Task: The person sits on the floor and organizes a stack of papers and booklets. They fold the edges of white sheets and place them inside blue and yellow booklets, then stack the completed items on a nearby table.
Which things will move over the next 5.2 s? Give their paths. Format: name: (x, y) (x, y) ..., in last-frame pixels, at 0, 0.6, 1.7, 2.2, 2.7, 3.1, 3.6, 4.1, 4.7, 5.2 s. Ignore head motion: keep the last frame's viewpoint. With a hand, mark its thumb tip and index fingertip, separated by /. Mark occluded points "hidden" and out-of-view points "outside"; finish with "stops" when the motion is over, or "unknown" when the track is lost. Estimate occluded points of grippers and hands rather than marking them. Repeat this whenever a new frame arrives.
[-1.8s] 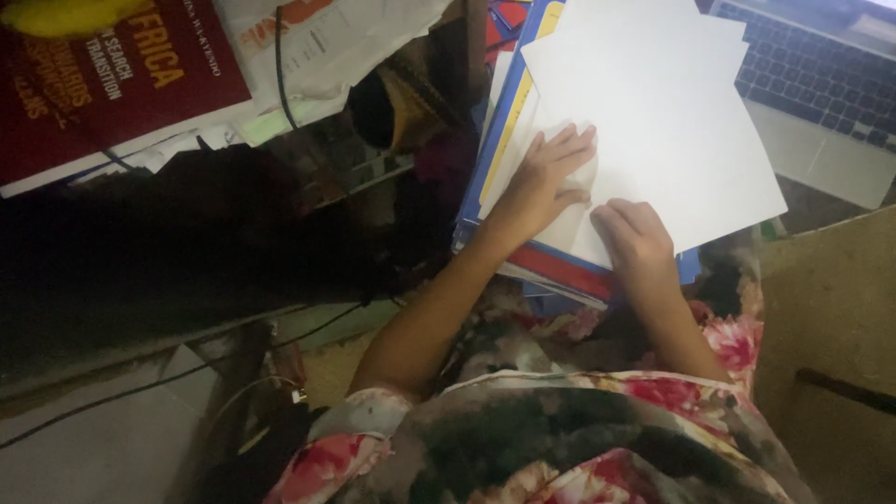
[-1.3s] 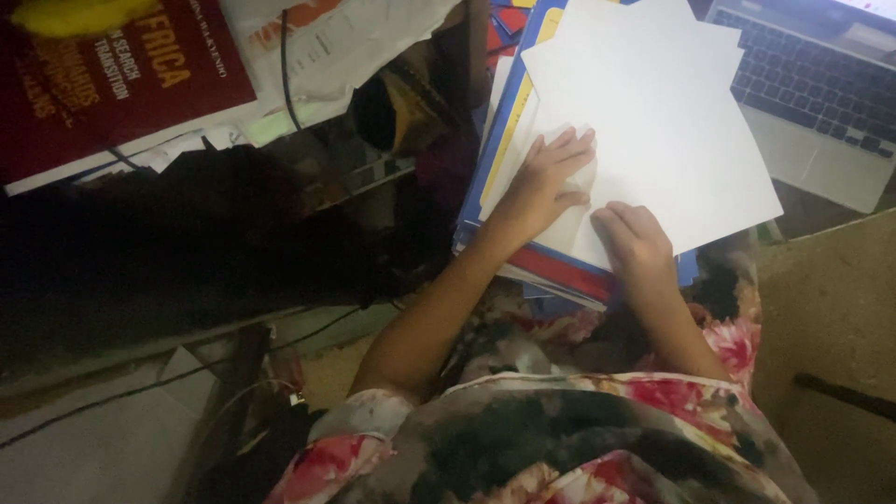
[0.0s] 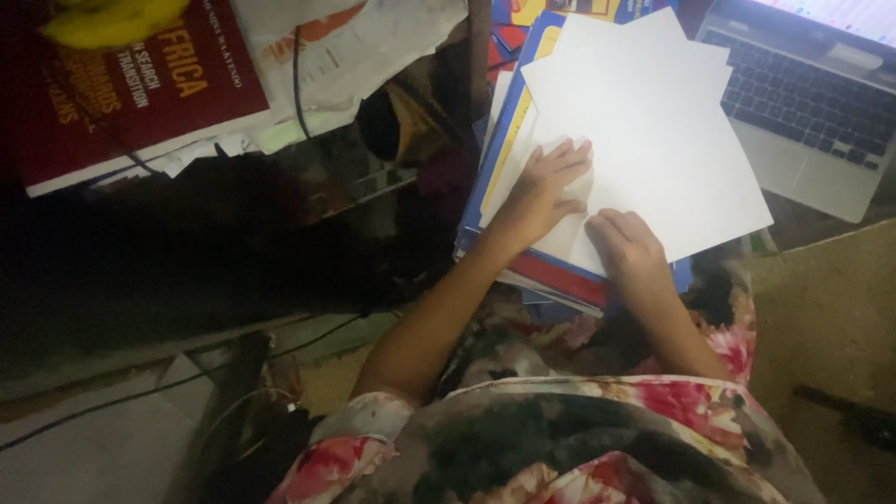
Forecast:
right hand: (587, 233)/(589, 229) (591, 231)/(593, 225) (589, 236)/(590, 224) (595, 247)/(593, 231) (597, 246)/(597, 233) (592, 264)/(594, 244) (598, 266)/(600, 249) (601, 265)/(599, 248) (620, 236)/(618, 231) (600, 224)/(599, 220)

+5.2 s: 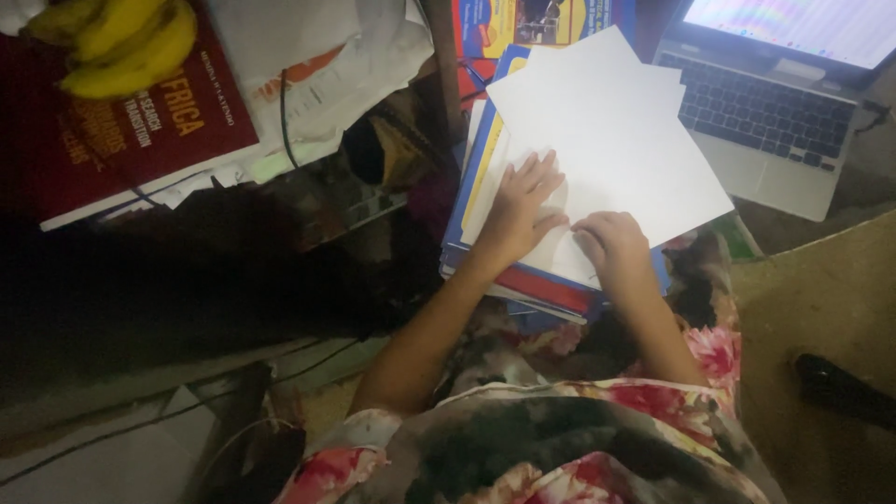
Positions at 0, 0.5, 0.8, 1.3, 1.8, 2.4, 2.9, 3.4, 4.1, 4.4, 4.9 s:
right hand: (576, 233)/(575, 230) (570, 235)/(566, 238) (571, 240)/(564, 244) (568, 246)/(569, 249) (571, 238)/(566, 235) (572, 238)/(568, 234) (563, 253)/(563, 251) (573, 258)/(572, 247) (579, 263)/(575, 250) (571, 258)/(571, 248) (572, 255)/(568, 246)

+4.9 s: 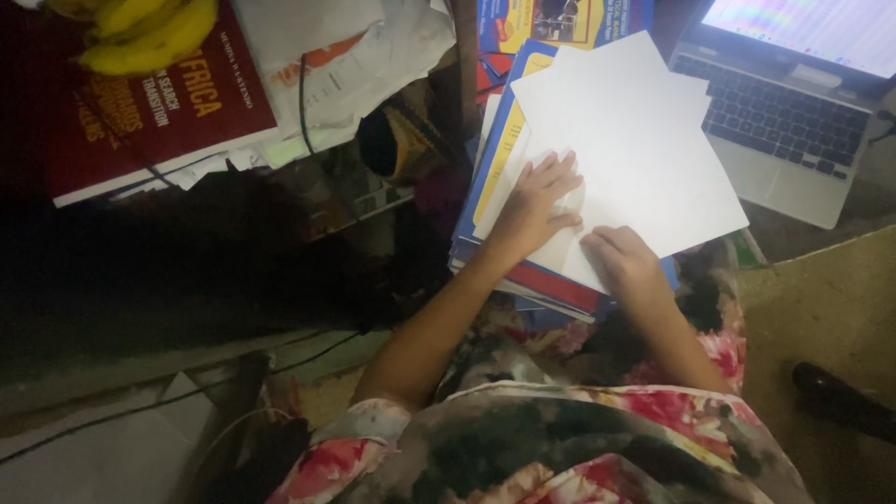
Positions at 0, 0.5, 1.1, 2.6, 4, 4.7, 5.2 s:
right hand: (586, 252)/(582, 244) (583, 260)/(583, 248) (590, 260)/(587, 252) (586, 252)/(583, 238) (577, 237)/(581, 230) (585, 253)/(587, 241) (614, 256)/(603, 240)

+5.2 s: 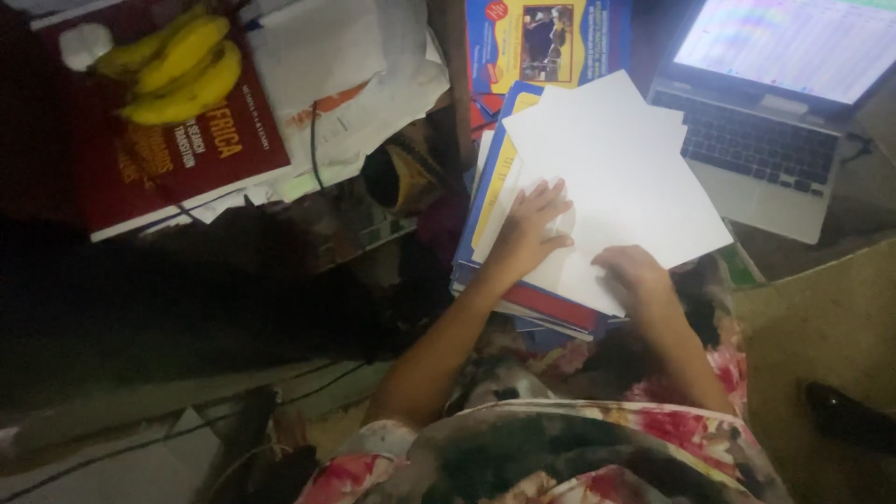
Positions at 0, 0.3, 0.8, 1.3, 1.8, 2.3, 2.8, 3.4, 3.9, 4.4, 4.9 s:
left hand: (572, 244)/(573, 205) (572, 244)/(572, 205) (573, 241)/(571, 202) (540, 215)/(560, 190) (531, 218)/(554, 194) (517, 213)/(552, 194) (535, 205)/(551, 188) (539, 186)/(545, 186) (547, 188)/(551, 183) (543, 195)/(548, 188) (551, 184)/(550, 184)
right hand: (604, 275)/(592, 261) (619, 270)/(636, 266) (618, 267)/(616, 256) (630, 276)/(632, 245) (487, 309)/(522, 245) (681, 327)/(730, 284) (686, 286)/(768, 301) (646, 389)/(656, 355) (632, 429)/(652, 395) (696, 396)/(701, 389) (747, 392)/(778, 371)

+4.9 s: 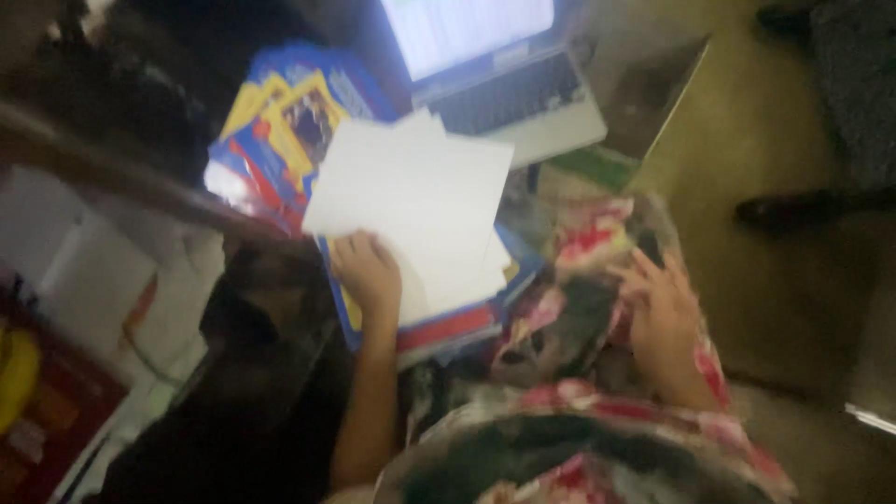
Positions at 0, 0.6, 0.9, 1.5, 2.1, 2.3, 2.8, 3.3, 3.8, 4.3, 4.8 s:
white paper sheet: (409, 195) (409, 195) (409, 195) (409, 195) (409, 195) (409, 195) (409, 195) (404, 190) (419, 184) (430, 183) (428, 186)
left hand: (373, 242)/(371, 244) (370, 246)/(367, 246) (370, 244)/(366, 243) (375, 250)/(374, 244) (370, 248)/(374, 240) (372, 258)/(371, 243) (401, 288)/(396, 271) (480, 292)/(438, 257) (432, 274)/(388, 249) (362, 292)/(306, 292) (391, 280)/(345, 265)
right hand: (629, 288)/(638, 254) (638, 247)/(642, 250) (629, 266)/(643, 263) (632, 218)/(657, 204) (691, 276)/(689, 269) (605, 262)/(597, 270) (539, 228)/(532, 226) (484, 220)/(498, 201) (496, 224)/(512, 205) (507, 218)/(523, 198) (488, 242)/(518, 198)

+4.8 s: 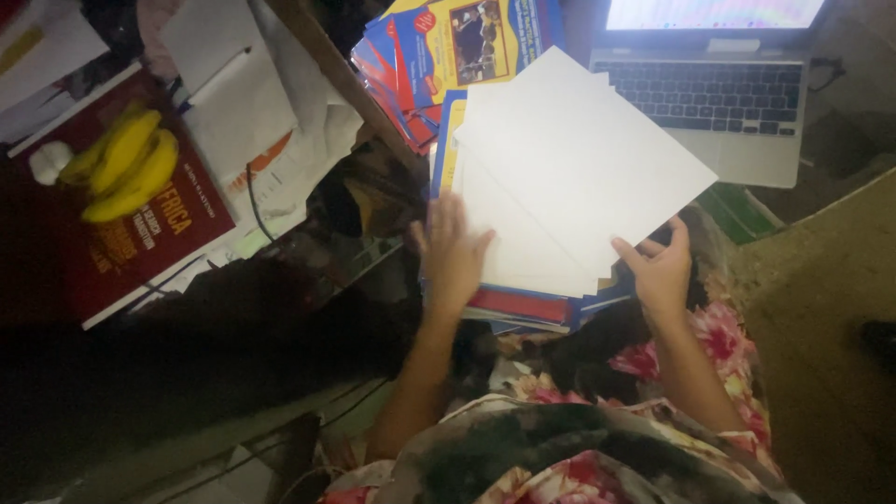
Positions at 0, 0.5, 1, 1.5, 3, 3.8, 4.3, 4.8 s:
white paper sheet: (584, 160) (611, 166) (618, 170) (663, 166) (693, 171) (625, 190) (634, 187) (640, 192)
white paper sheet: (515, 221) (515, 221) (515, 221) (515, 221) (589, 189) (649, 186) (670, 188) (688, 196)
left hand: (493, 233)/(457, 198) (467, 233)/(457, 219) (511, 250)/(495, 213) (473, 233)/(463, 204) (580, 296)/(575, 288) (522, 278)/(518, 275) (538, 270)/(535, 266) (538, 270)/(537, 267)
right hand: (608, 243)/(663, 213) (645, 238)/(680, 226) (645, 244)/(666, 235) (622, 253)/(666, 252) (639, 253)/(669, 243) (542, 277)/(554, 272) (564, 273)/(562, 269) (568, 270)/(575, 304)

